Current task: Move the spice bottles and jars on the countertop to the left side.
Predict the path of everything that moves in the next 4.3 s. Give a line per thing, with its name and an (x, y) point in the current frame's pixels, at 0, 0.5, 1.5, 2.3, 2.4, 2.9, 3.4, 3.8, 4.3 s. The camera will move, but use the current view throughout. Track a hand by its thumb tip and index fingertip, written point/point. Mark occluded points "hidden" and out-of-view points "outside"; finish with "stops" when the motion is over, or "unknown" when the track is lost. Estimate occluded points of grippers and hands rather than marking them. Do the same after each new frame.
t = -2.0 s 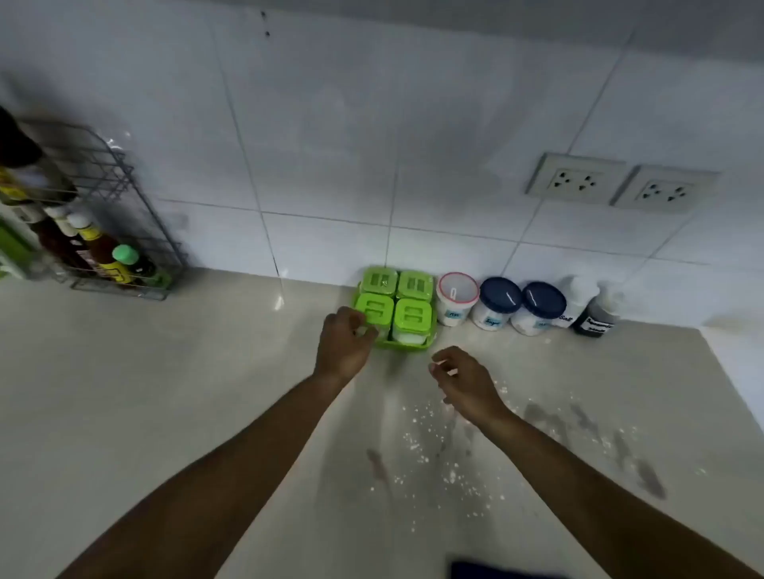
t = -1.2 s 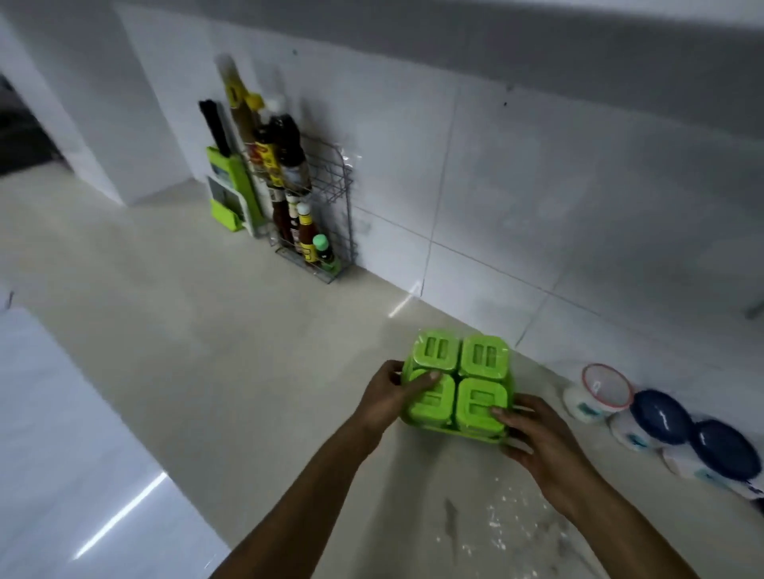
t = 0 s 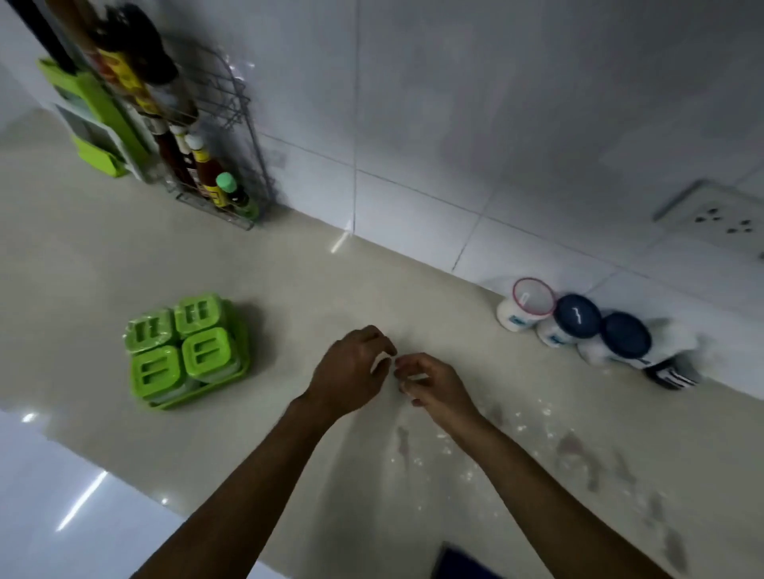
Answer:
jar with red-rimmed clear lid: (526, 303) (446, 309) (258, 323) (189, 301) stops
white jar with navy lid: (569, 321) (565, 316) (301, 320) (237, 324) stops
white jar with navy lid: (617, 339) (617, 339) (617, 339) (617, 339) (617, 339) (631, 337) (601, 336) (529, 338) (205, 383)
white salt bottle: (666, 340) (666, 340) (666, 340) (666, 340) (666, 340) (644, 361) (639, 353) (561, 344) (249, 361)
left hand: (383, 362)/(389, 353) (552, 333)/(563, 285) (276, 343)/(261, 289) (353, 341)/(366, 326) (425, 364)/(441, 352) (643, 384)/(661, 349) (613, 372)/(646, 328) (552, 382)/(545, 320) (226, 413)/(180, 367)
right hand: (402, 385)/(393, 369) (557, 338)/(576, 300) (286, 347)/(291, 286) (365, 382)/(381, 335) (437, 394)/(453, 353) (652, 388)/(675, 351) (664, 377)/(660, 346) (567, 369)/(574, 331) (237, 382)/(226, 339)

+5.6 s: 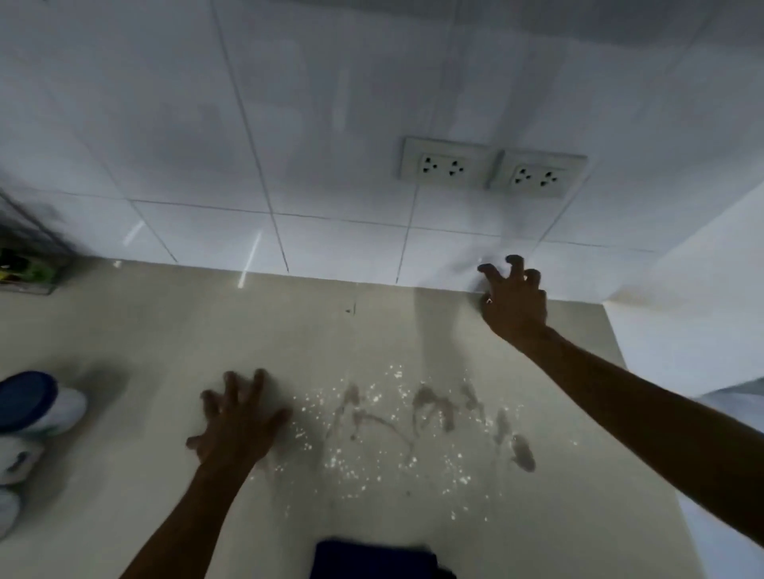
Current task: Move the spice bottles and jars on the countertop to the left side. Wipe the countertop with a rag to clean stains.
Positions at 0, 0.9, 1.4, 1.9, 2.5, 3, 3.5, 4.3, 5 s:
white-capped pepper bottle with black label: hidden (57, 452) outside outside stops
dark blue rag: (377, 560) (377, 560) (377, 560) (377, 560) outside (630, 486) (456, 465) (346, 438) (369, 370)
right hand: (489, 307)/(487, 274) (25, 478)/outside outside (230, 557)/(238, 536) outside/(378, 574) (599, 466)/(630, 451) (426, 478)/(443, 434) (315, 460)/(324, 413) (335, 370)/(356, 339)

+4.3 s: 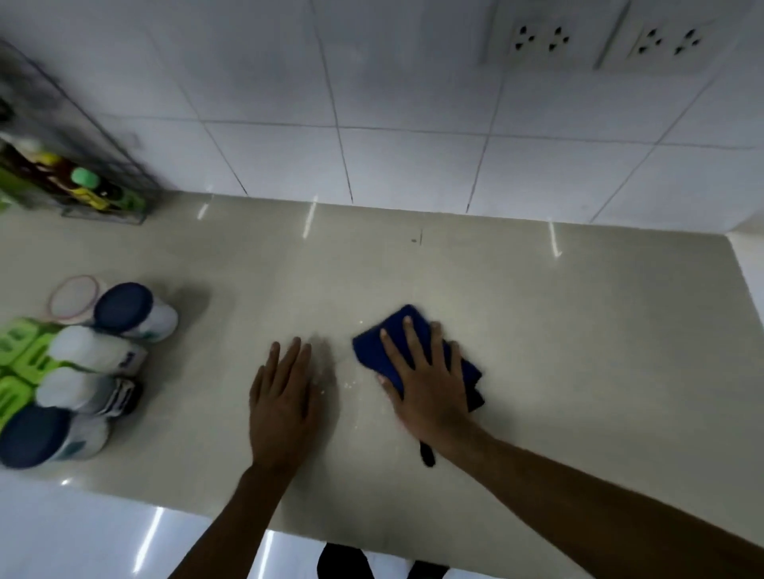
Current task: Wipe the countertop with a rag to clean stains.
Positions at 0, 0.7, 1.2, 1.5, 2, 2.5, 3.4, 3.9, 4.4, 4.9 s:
dark blue rag: (414, 361) (430, 299) (368, 435) (450, 322) (385, 311) (468, 251) (556, 261) (640, 349) (538, 284) (575, 333)
left hand: (311, 380)/(301, 346) (296, 401)/(290, 365) (291, 408)/(283, 367) (295, 401)/(289, 360) (302, 366)/(292, 330) (304, 365)/(294, 329) (432, 324)/(426, 297) (432, 321)/(429, 291) (430, 321)/(429, 293) (422, 332)/(433, 310)
right hand: (383, 379)/(391, 335) (402, 295)/(424, 267) (364, 461)/(370, 409) (431, 329)/(447, 295) (370, 330)/(368, 293) (441, 253)/(455, 225) (525, 254)/(545, 232) (603, 358)/(617, 325) (502, 292)/(512, 261) (534, 323)/(555, 294)

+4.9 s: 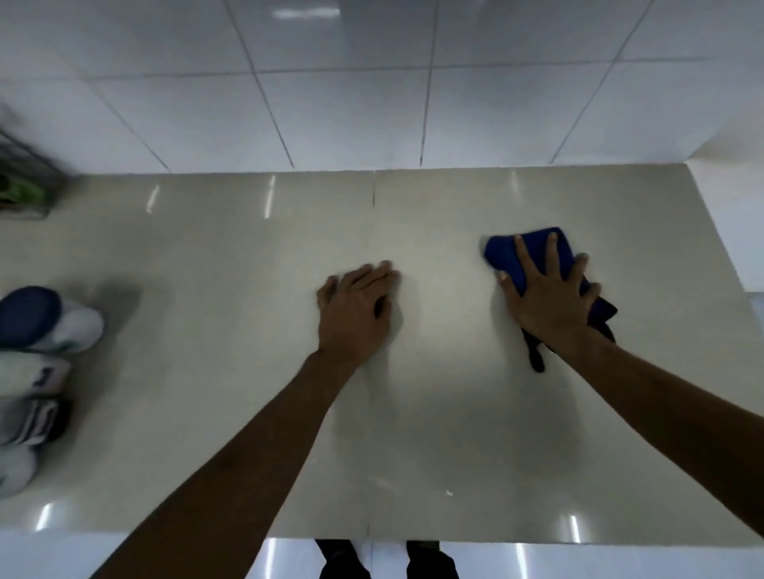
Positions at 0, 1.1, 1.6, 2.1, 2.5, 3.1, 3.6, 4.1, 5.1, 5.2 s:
dark blue rag: (546, 281) (248, 377) (304, 330) (300, 484) (365, 393) (311, 500) (306, 405) (341, 371) (364, 428) (377, 468)
left hand: (385, 301)/(395, 275) (191, 371)/(185, 348) (158, 378)/(177, 355) (223, 407)/(233, 394) (239, 379)/(258, 401) (277, 401)/(291, 369) (164, 413)/(159, 374) (107, 447)/(106, 404) (239, 410)/(238, 362) (252, 418)/(251, 368)
right hand: (503, 276)/(522, 242) (224, 414)/(218, 361) (267, 344)/(291, 299) (292, 514)/(274, 451) (327, 386)/(353, 341) (290, 533)/(258, 487) (260, 413)/(281, 362) (297, 368)/(337, 327) (327, 435)/(341, 382) (344, 482)/(352, 422)

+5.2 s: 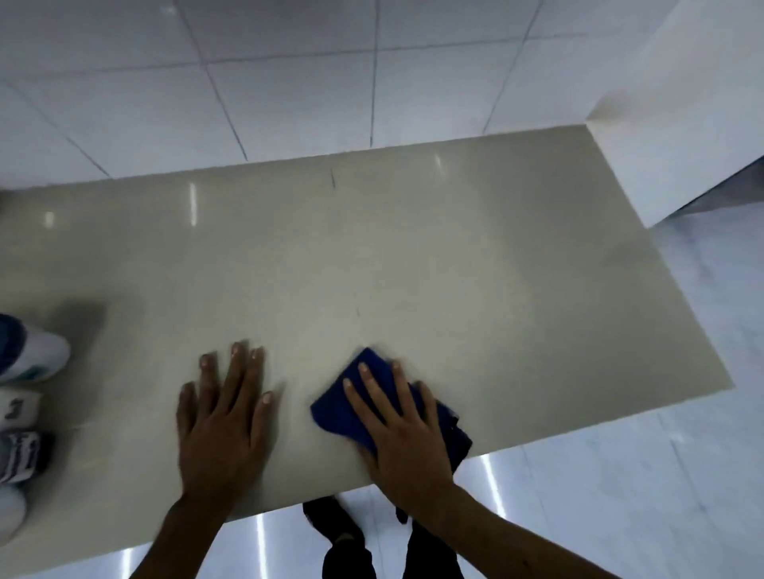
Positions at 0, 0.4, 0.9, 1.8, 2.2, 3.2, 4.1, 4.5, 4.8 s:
dark blue rag: (387, 414) (560, 324) (580, 382) (633, 326) (467, 301) (363, 344) (299, 388) (299, 311) (231, 345)
left hand: (263, 397)/(250, 353) (323, 399)/(305, 355) (348, 388)/(327, 345) (326, 385)/(293, 349) (317, 386)/(292, 348) (255, 355)/(224, 318) (204, 396)/(163, 359) (182, 408)/(148, 373) (176, 415)/(137, 386)
right hand: (360, 435)/(357, 381) (528, 317)/(546, 285) (566, 401)/(573, 347) (612, 350)/(623, 314) (432, 305)/(444, 269) (327, 355)/(336, 310) (265, 411)/(261, 362) (252, 310)/(264, 273) (187, 372)/(186, 325)

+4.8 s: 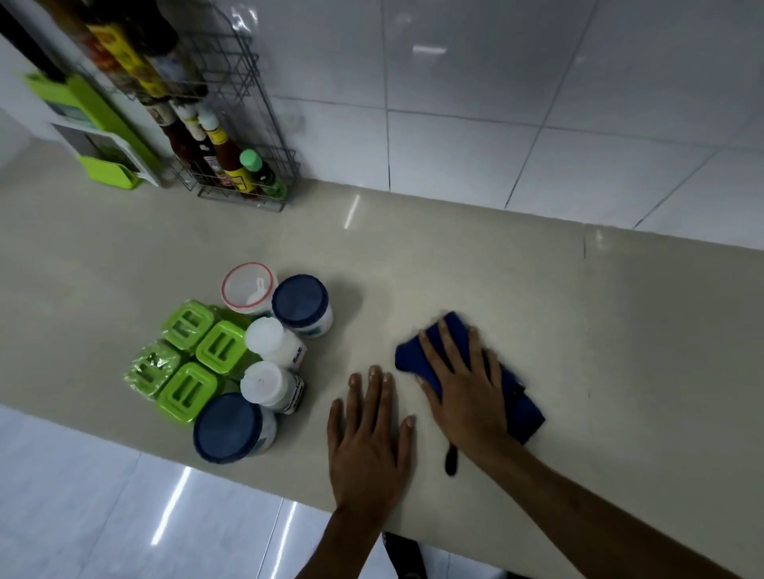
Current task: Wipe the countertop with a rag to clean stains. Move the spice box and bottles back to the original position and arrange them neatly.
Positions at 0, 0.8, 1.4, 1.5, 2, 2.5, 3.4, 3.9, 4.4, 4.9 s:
dark blue rag: (466, 376) (415, 333) (616, 377) (628, 420) outside (711, 450) (658, 525) (637, 531) hidden hidden
left hand: (406, 418)/(382, 377) (403, 420)/(380, 382) (473, 394)/(462, 352) (496, 383)/(485, 342) (529, 383)/(515, 342) (534, 383)/(521, 343) (515, 404)/(509, 366) (524, 429)/(523, 387) (458, 379)/(454, 363) (187, 395)/(176, 370)
right hand: (421, 383)/(430, 340) (377, 345)/(373, 307) (570, 367)/(583, 333) (582, 415)/(592, 371) (721, 331)/(737, 307) (660, 452)/(663, 401) (593, 546)/(573, 485) (574, 559)/(553, 496) (475, 460)/(459, 438) (197, 348)/(213, 331)

